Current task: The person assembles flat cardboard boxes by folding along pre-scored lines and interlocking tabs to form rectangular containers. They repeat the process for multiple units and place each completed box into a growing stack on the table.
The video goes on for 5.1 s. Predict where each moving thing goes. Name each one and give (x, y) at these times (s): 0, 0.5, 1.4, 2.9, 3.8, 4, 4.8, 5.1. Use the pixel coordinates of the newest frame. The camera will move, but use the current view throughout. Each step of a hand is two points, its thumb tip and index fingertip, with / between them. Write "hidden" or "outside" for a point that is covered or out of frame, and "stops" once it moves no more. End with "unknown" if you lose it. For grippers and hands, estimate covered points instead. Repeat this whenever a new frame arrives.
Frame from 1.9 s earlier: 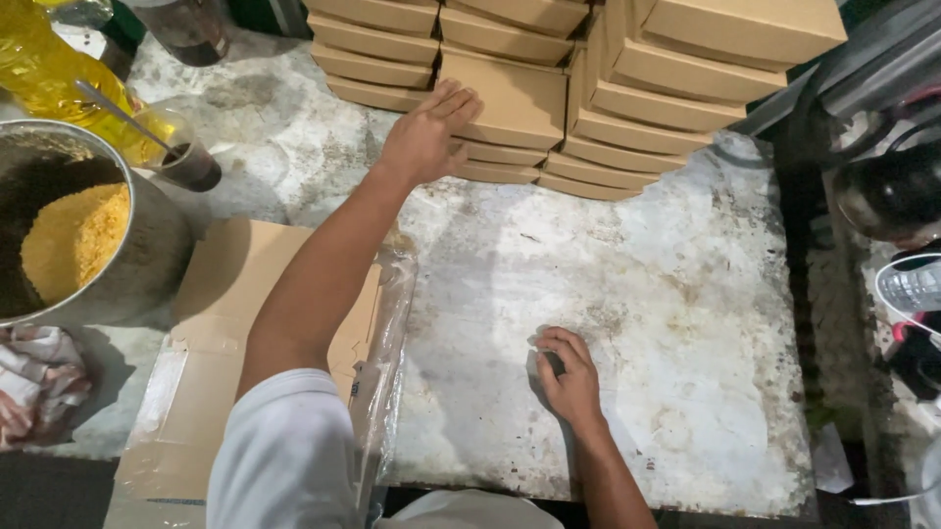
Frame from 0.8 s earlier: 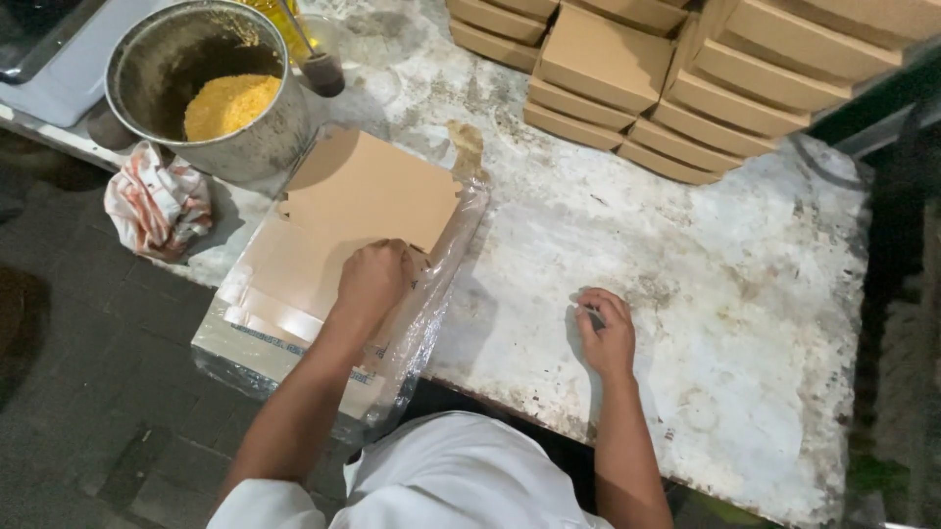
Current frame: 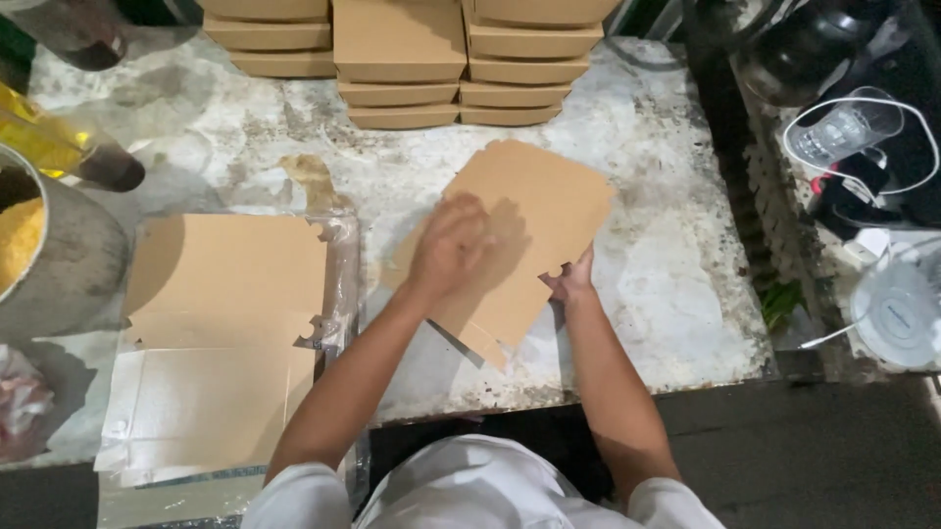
brown cardboard box blank: (507, 247) (537, 266) (487, 239) (483, 281) (483, 265) (477, 254) (454, 258) (460, 265)
left hand: (492, 236)/(485, 221) (459, 225)/(452, 201) (391, 201)/(410, 216) (444, 230)/(433, 257) (445, 242)/(449, 238) (434, 236)/(439, 226) (496, 268)/(484, 243) (496, 285)/(505, 268)
right hand: (587, 239)/(548, 223) (601, 215)/(544, 207) (578, 209)/(545, 201) (538, 230)/(535, 251) (525, 221)/(525, 227) (518, 230)/(522, 222) (577, 215)/(516, 219) (563, 201)/(525, 205)

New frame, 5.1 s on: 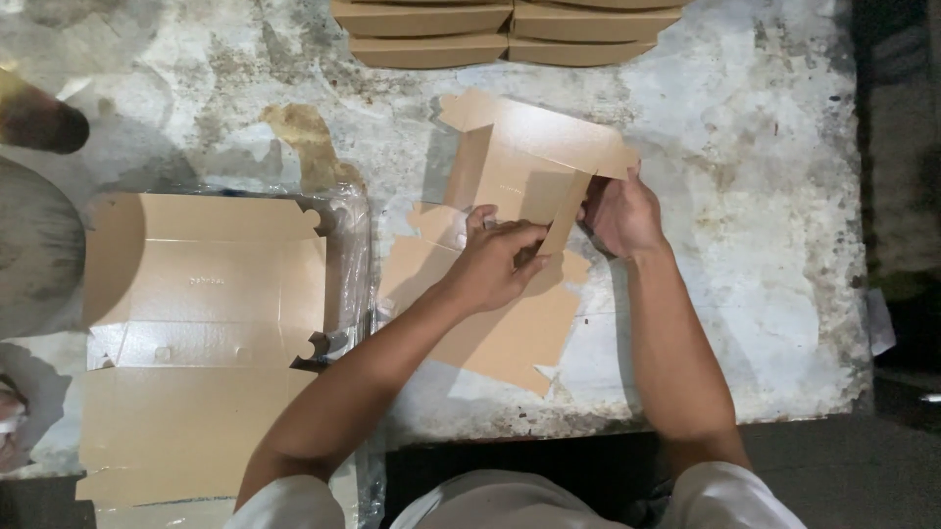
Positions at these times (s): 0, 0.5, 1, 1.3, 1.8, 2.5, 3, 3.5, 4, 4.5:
brown cardboard box blank: (500, 235) (504, 250) (512, 273) (520, 278) (527, 290) (524, 291) (533, 214) (557, 210) (561, 282) (579, 243)
left hand: (540, 259)/(552, 240) (546, 277)/(543, 285) (381, 129)/(394, 120) (445, 142)/(465, 141) (481, 182)/(487, 156) (451, 154)/(454, 194) (491, 197)/(484, 166) (515, 304)/(546, 270) (556, 304)/(563, 300) (585, 396)/(585, 370)
right hand: (632, 159)/(582, 161) (593, 181)/(591, 183) (601, 160)/(594, 194) (612, 159)/(601, 196) (603, 158)/(599, 198) (590, 166)/(588, 199) (677, 154)/(664, 152) (674, 268)/(683, 265) (697, 374)/(686, 367) (626, 349)/(622, 343)

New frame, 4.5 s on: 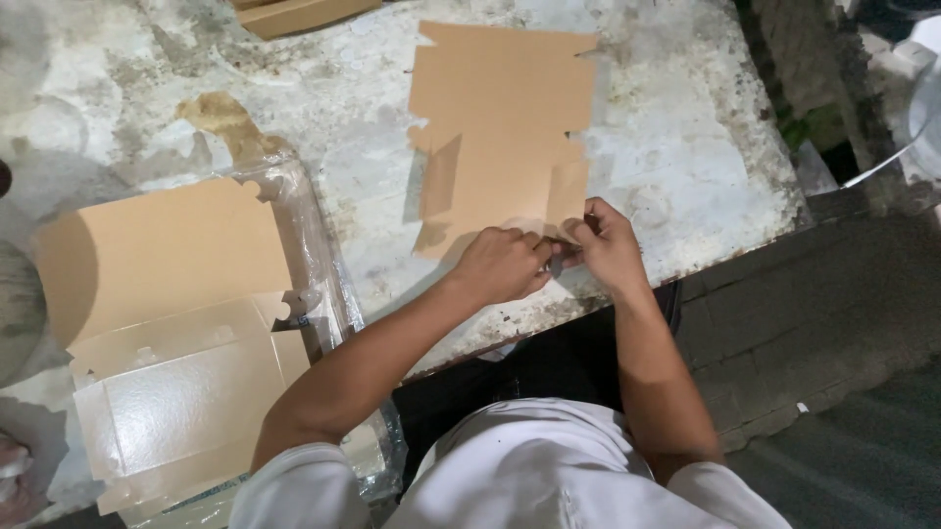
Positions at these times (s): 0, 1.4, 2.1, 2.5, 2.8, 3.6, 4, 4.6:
brown cardboard box blank: (500, 140) (576, 140) (595, 252) (599, 258) (601, 261) stops
left hand: (547, 272)/(541, 252) (520, 200)/(530, 201) (546, 203)/(554, 190) (536, 214)/(547, 206) (536, 219)/(544, 213) (530, 225)/(533, 225) (529, 229)/(526, 233) (534, 231)/(534, 231)
right hand: (571, 223)/(567, 220) (569, 208)/(566, 204) (565, 211)/(559, 222) (565, 211)/(556, 218) (563, 212)/(556, 221) (547, 221)/(548, 207) (550, 220)/(552, 207) (544, 214)/(546, 199)

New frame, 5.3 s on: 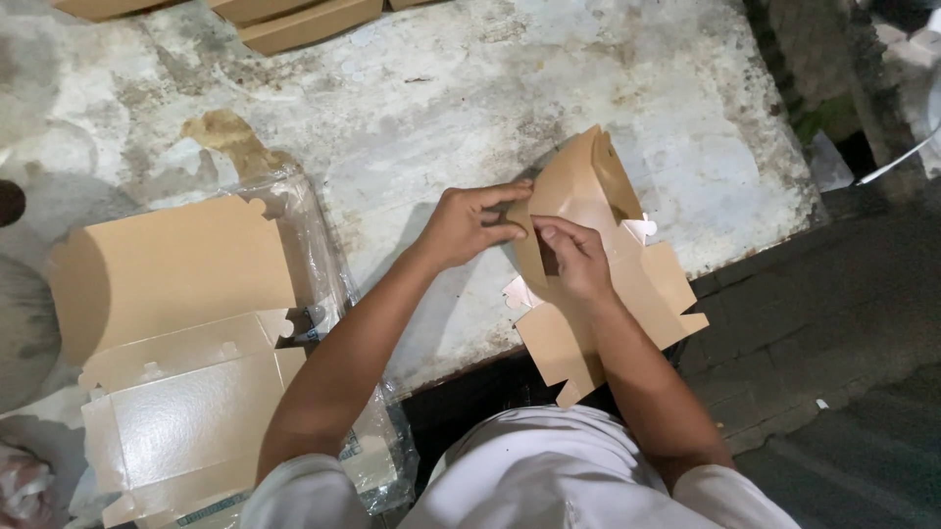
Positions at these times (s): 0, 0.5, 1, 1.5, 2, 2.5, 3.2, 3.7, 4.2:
brown cardboard box blank: (600, 267) (590, 281) (587, 290) (577, 261) (518, 234) (454, 174) (441, 193) stops
left hand: (526, 238)/(532, 191) (512, 232)/(516, 225) (506, 240)/(507, 230) (493, 200)/(496, 184) (460, 157)/(432, 117) (529, 230)/(537, 231) (513, 235)/(530, 224) (523, 236)/(534, 242) (527, 244)/(535, 246)
right hand: (547, 226)/(533, 219) (588, 211)/(598, 209) (581, 210)/(570, 199) (617, 183)/(655, 130) (601, 167)/(615, 143) (581, 209)/(607, 192) (544, 253)/(539, 252) (547, 246)/(547, 243) (544, 246)/(561, 245)

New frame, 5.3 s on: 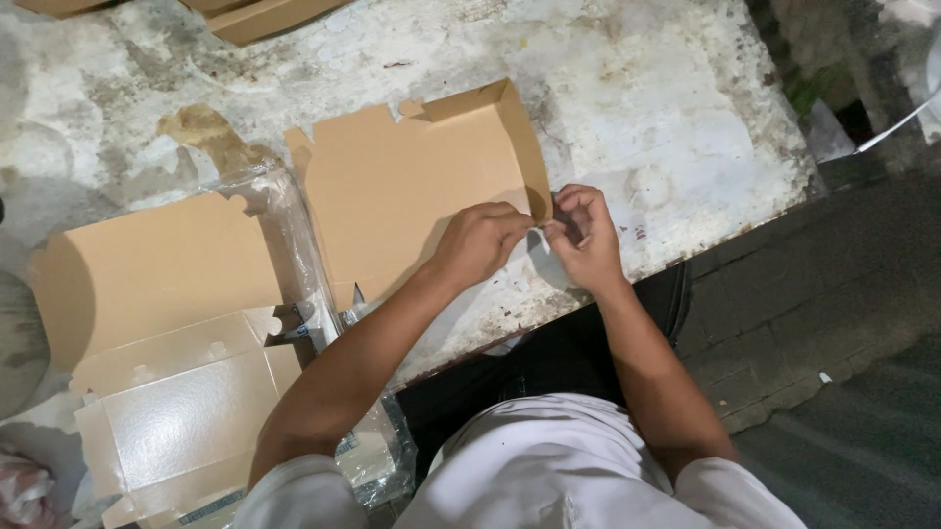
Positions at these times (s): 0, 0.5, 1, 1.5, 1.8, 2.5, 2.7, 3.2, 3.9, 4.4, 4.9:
brown cardboard box blank: (419, 184) (472, 175) (500, 136) (520, 150) (537, 170) (533, 153) (535, 150) (553, 138) (544, 133) (496, 159) (500, 159)
left hand: (524, 229)/(540, 226) (494, 186)/(492, 172) (511, 203)/(493, 190) (480, 201)/(463, 185) (463, 179)/(460, 150) (505, 228)/(514, 224) (509, 229)/(517, 224) (526, 228)/(535, 220) (528, 217)/(533, 220) stops
right hand: (548, 222)/(569, 209) (586, 204)/(594, 201) (573, 299)/(547, 251) (603, 173)/(608, 174) (604, 202)/(609, 187) (590, 238)/(599, 207) (590, 238)/(595, 206) (576, 213)/(565, 222) (560, 211)/(585, 193) (552, 217)/(542, 213) (549, 223)/(542, 222)

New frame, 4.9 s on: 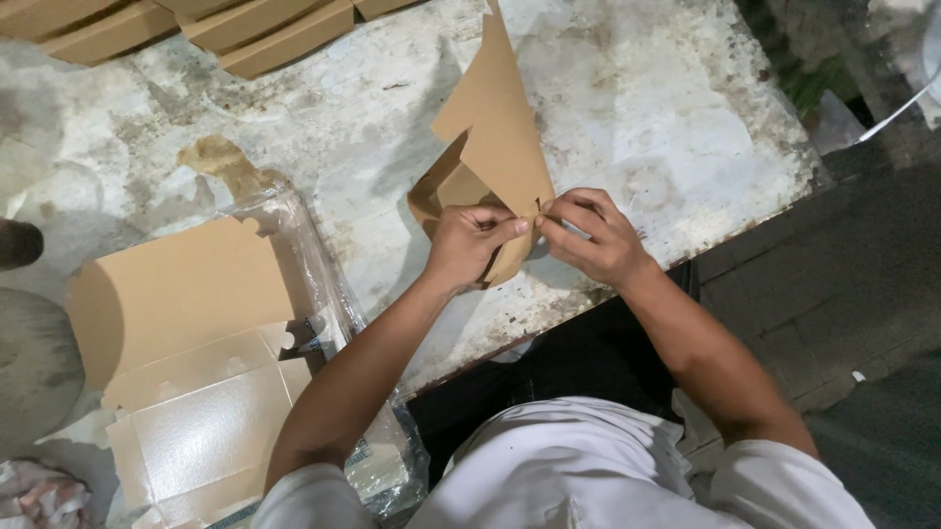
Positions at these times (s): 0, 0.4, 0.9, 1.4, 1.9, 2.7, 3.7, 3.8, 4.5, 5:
brown cardboard box blank: (493, 165) (489, 163) (474, 154) (474, 146) (471, 149) (466, 150) (550, 142) (537, 147) (524, 205) (525, 176)
left hand: (529, 222)/(526, 220) (530, 227)/(522, 222) (532, 224)/(519, 211) (530, 224)/(527, 216) (524, 225)/(525, 219) (518, 225)/(519, 220) (418, 150)/(431, 143) (466, 187)/(463, 138) (471, 211)/(469, 182) (453, 193)/(443, 151)
right hand: (544, 223)/(537, 223) (543, 227)/(534, 224) (546, 214)/(546, 199) (529, 218)/(542, 213) (529, 214)/(544, 207) (516, 225)/(529, 221) (607, 193)/(601, 163) (597, 200)/(590, 170) (575, 203)/(569, 171) (589, 197)/(594, 168)

